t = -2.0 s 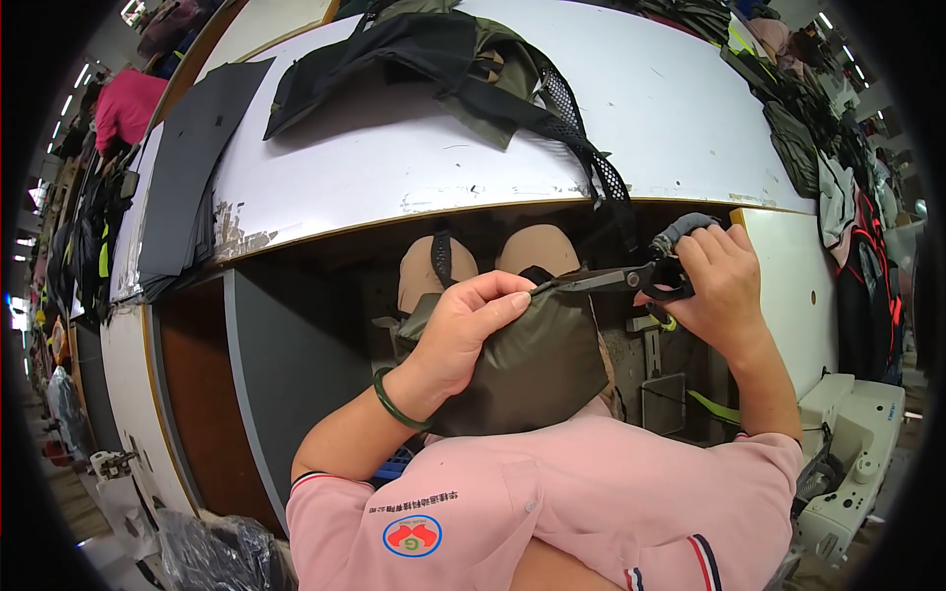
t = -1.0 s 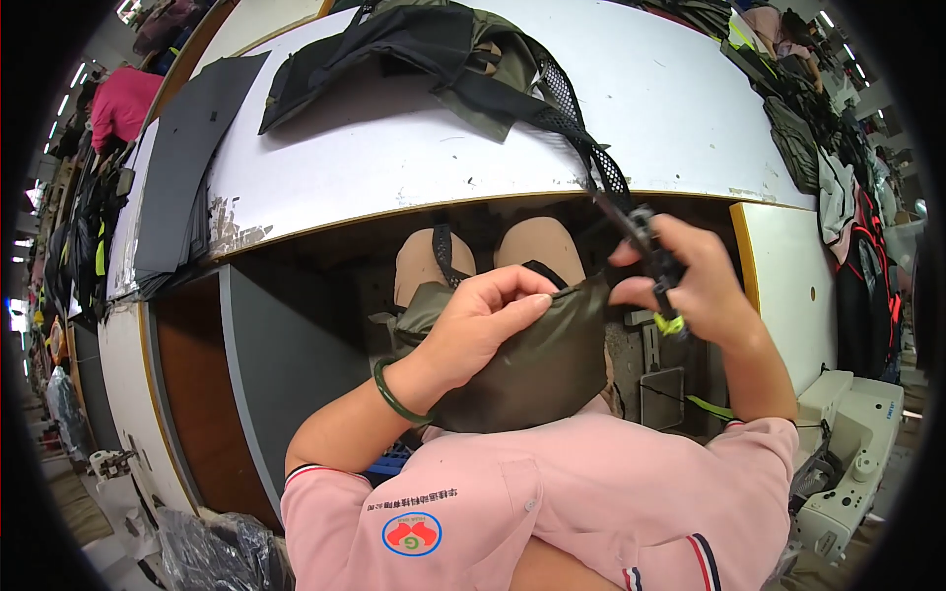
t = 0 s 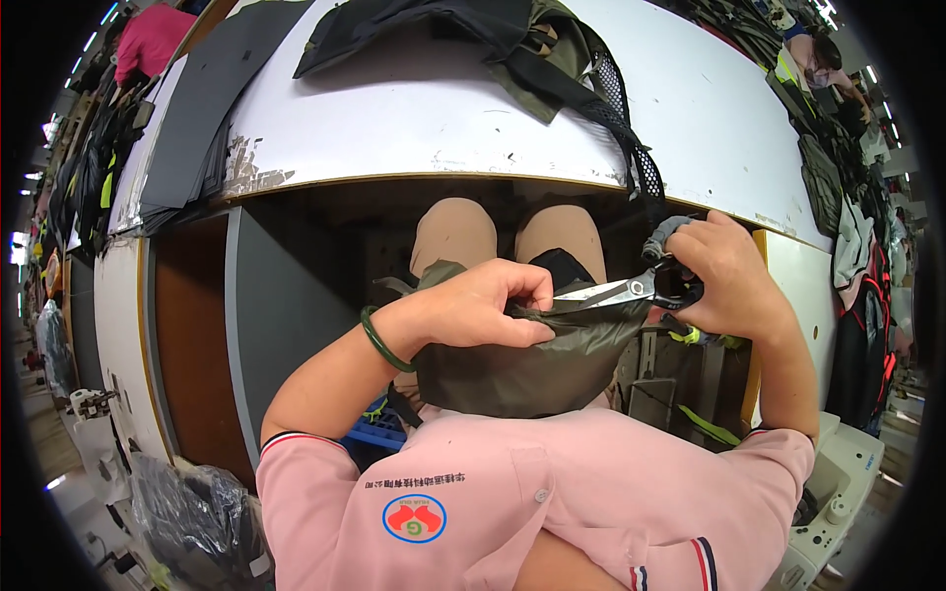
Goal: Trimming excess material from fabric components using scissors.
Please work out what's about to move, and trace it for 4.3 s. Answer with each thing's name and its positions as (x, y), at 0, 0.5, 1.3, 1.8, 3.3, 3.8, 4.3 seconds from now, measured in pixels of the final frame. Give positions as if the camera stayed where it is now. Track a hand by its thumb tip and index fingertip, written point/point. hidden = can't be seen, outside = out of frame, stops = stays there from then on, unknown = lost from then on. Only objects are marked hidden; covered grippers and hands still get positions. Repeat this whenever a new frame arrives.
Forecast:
scissors with wrapped handles: (640, 287) (630, 282) (627, 277) (626, 278) (623, 294) (629, 312) (632, 334)
olive green fabric piece: (529, 359) (527, 360) (527, 362) (528, 361) (528, 358) (536, 330) (537, 330)
left hand: (544, 341)/(529, 322) (554, 343)/(536, 324) (554, 339)/(536, 321) (552, 340)/(534, 321) (547, 333)/(519, 316) (505, 321)/(499, 329) (503, 328)/(489, 333)
right hand: (662, 314)/(686, 270) (669, 289)/(687, 262) (669, 254)/(685, 240) (667, 249)/(686, 240) (655, 298)/(676, 280) (620, 335)/(634, 315) (637, 346)/(652, 327)

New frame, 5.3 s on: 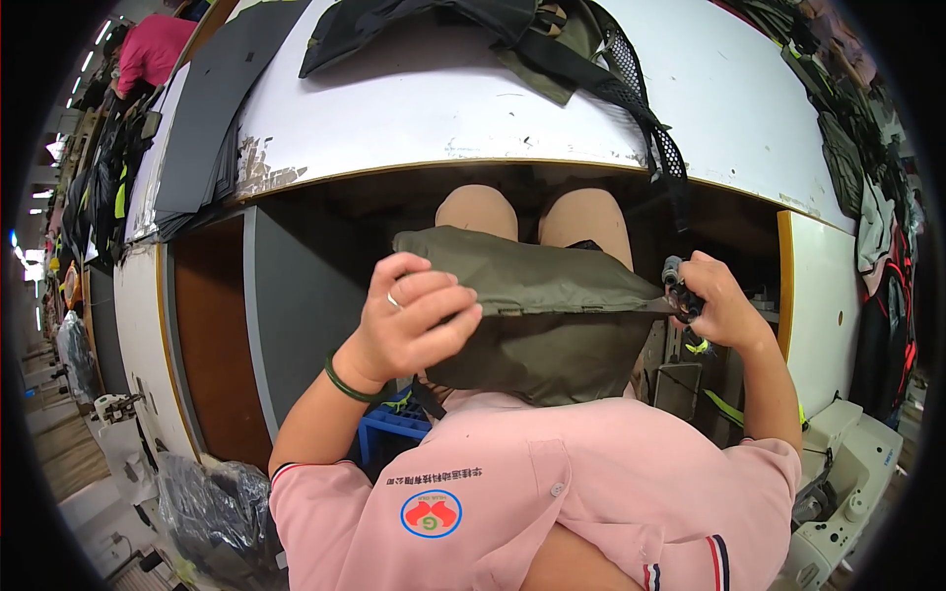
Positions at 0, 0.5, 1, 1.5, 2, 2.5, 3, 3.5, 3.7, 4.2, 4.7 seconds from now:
scissors with wrapped handles: (673, 300) (665, 281) (621, 262) (617, 267) (607, 272) (621, 269) (605, 287) (603, 249) (579, 257) (595, 254) (601, 257)
olive green fabric piece: (540, 318) (540, 335) (540, 337) (540, 340) (540, 338) (539, 338) (537, 342) (538, 347) (535, 345) stops
left hand: (467, 307)/(472, 311) (490, 318)/(474, 309) (498, 311)/(485, 290) (502, 312)/(493, 287) (507, 312)/(500, 289) (506, 314)/(495, 291) (510, 318)/(503, 295) (530, 316)/(521, 293) (529, 324)/(522, 295) (509, 315)/(503, 286) (519, 316)/(514, 285)
right hand: (680, 320)/(687, 298) (669, 293)/(678, 281) (652, 248)/(676, 239) (653, 245)/(671, 238) (645, 249)/(660, 243) (641, 290)/(662, 256) (625, 316)/(652, 282) (586, 312)/(604, 278) (560, 310)/(569, 288) (601, 257)/(625, 237) (629, 243)/(651, 233)

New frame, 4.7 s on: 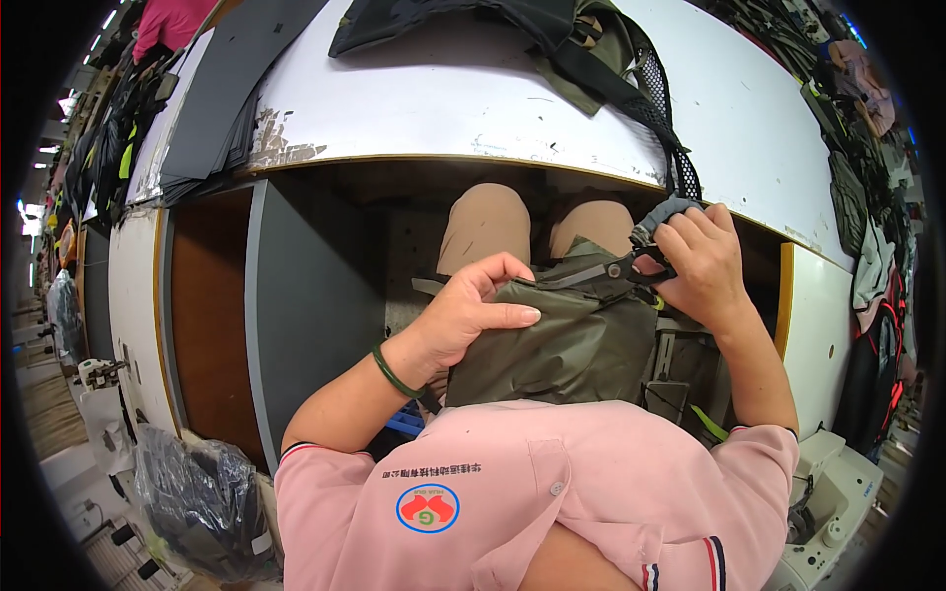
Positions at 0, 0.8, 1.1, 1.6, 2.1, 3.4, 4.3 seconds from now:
scissors with wrapped handles: (618, 269) (609, 272) (624, 246) (618, 278) (618, 267) (657, 188) (557, 83)
olive green fabric piece: (550, 343) (551, 346) (551, 344) (550, 347) (552, 348) (510, 342) hidden
black and olive backpack piece with mesh straps: (535, 24) (535, 24) (535, 24) (535, 24) (535, 24) (535, 24) (519, 50)
left hand: (534, 319)/(531, 287) (546, 327)/(542, 294) (543, 323)/(539, 295) (544, 320)/(547, 285) (546, 324)/(547, 291) (413, 359)/(421, 352) (408, 323)/(396, 285)
right hand: (645, 258)/(669, 251) (641, 257)/(660, 250) (650, 250)/(672, 241) (647, 280)/(664, 261) (649, 262)/(669, 256) (623, 210)/(650, 200) (558, 111)/(562, 91)

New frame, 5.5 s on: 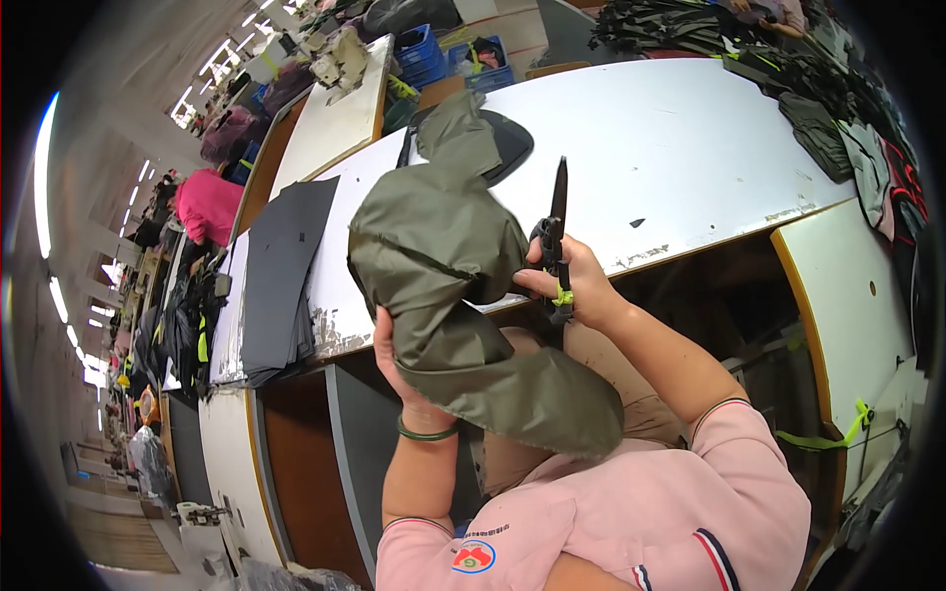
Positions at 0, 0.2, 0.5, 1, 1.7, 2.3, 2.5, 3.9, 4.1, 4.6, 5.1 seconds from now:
scissors with wrapped handles: (554, 236) (617, 153) (465, 101) (543, 267) (582, 268) (622, 285) (575, 330) (611, 330) (611, 330) (615, 330) (607, 331)
black and olive backpack piece with mesh straps: (451, 295) (458, 321) (456, 310) (482, 344) (488, 340) (502, 373) (507, 390) (515, 399) (515, 397) (521, 395) (523, 394)
left hand: (378, 312)/(423, 271) (390, 368)/(418, 331) (435, 381)/(427, 351) (440, 352)/(435, 344) (494, 321)/(493, 310) (502, 354)/(503, 351) (524, 369)/(522, 364) (518, 401)/(533, 386) stops
right hand: (523, 281)/(538, 260) (554, 204)/(574, 184) (429, 152)/(448, 120) (533, 296)/(556, 282) (554, 318)/(569, 301) (587, 322)/(604, 294) (568, 358)/(575, 327) (629, 324)/(626, 300) (630, 320)/(627, 298) (631, 321)/(635, 303) (625, 321)/(623, 297)

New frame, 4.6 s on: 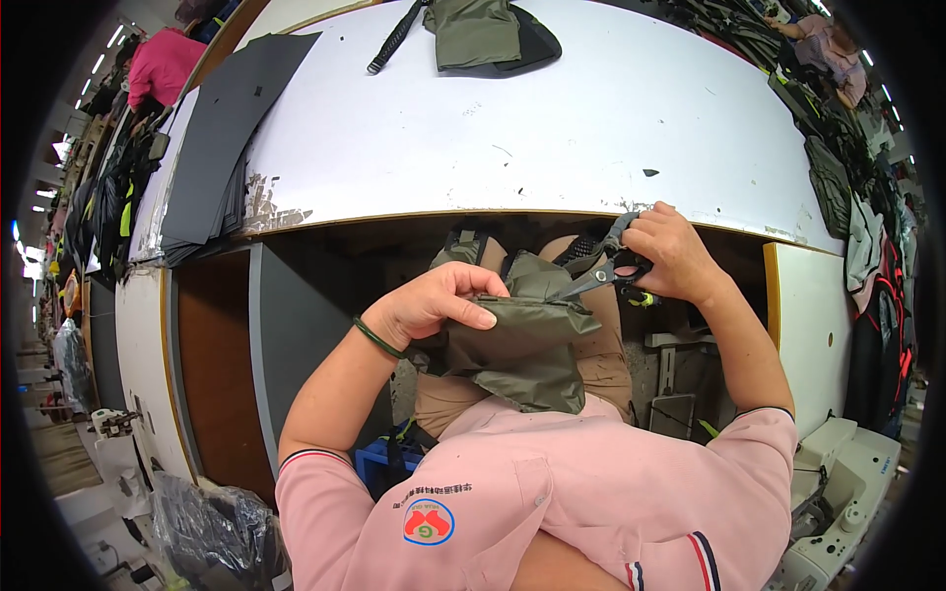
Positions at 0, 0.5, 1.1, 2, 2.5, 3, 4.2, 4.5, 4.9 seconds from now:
scissors with wrapped handles: (606, 273) (599, 272) (597, 265) (594, 288) (599, 300) (596, 295) (597, 324) (619, 317) (645, 325)
black and olive backpack piece with mesh straps: (523, 332) (524, 332) (523, 334) (529, 335) (530, 342) (536, 344) (521, 312) stops
left hand: (491, 327)/(506, 309) (492, 326)/(507, 308) (490, 328)/(507, 313) (539, 336)/(534, 311) (540, 342)/(536, 320) (546, 361)/(538, 340) (510, 327)/(496, 325) (503, 334)/(490, 337) (502, 337)/(485, 341)
right hand: (625, 270)/(638, 252) (620, 268)/(629, 242) (622, 254)/(625, 235) (618, 325)/(639, 279) (623, 337)/(648, 296) (627, 310)/(644, 273) (587, 365)/(601, 343) (619, 349)/(640, 316) (660, 347)/(675, 314)

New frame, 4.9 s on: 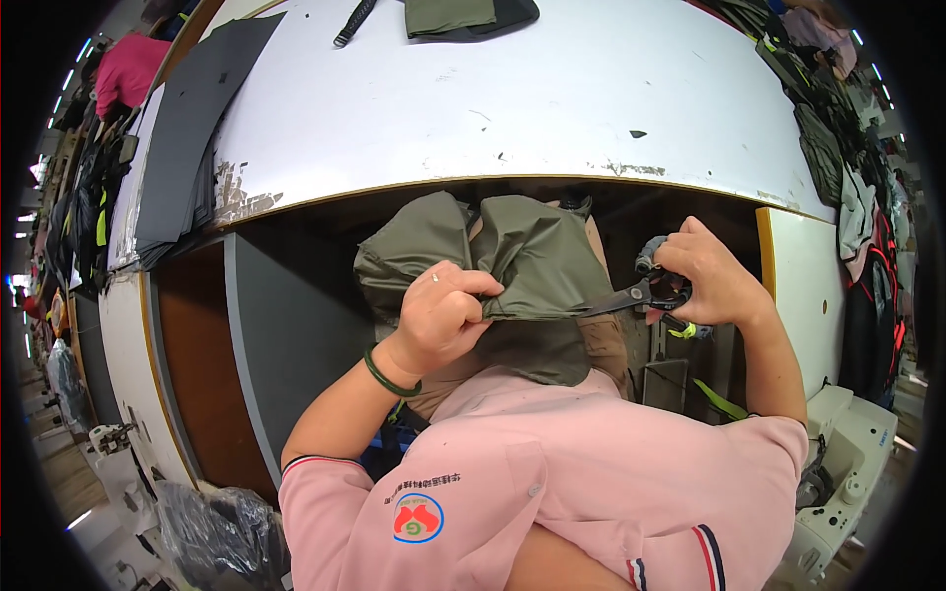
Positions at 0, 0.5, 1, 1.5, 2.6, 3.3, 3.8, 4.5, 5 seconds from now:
scissors with wrapped handles: (640, 293) (635, 298) (591, 279) (594, 294) (618, 305) (594, 300) (602, 289) (599, 283) (599, 295)
black and olive backpack piece with mesh straps: (506, 288) (507, 290) (513, 291) (511, 288) (519, 298) (517, 303) (520, 303) (530, 320) (534, 320)
left hand: (489, 312)/(471, 318) (490, 312)/(473, 317) (503, 313)/(488, 317) (516, 311)/(497, 307) (472, 320)/(481, 317) (478, 329)/(489, 327) (481, 327)/(493, 325) (502, 334)/(519, 308) (510, 340)/(526, 314)
right hand: (656, 315)/(672, 281) (651, 318)/(675, 289) (621, 268)/(641, 254) (590, 324)/(610, 291) (626, 325)/(644, 302) (622, 311)/(648, 280) (612, 324)/(635, 286) (614, 325)/(635, 279) (625, 318)/(648, 283)

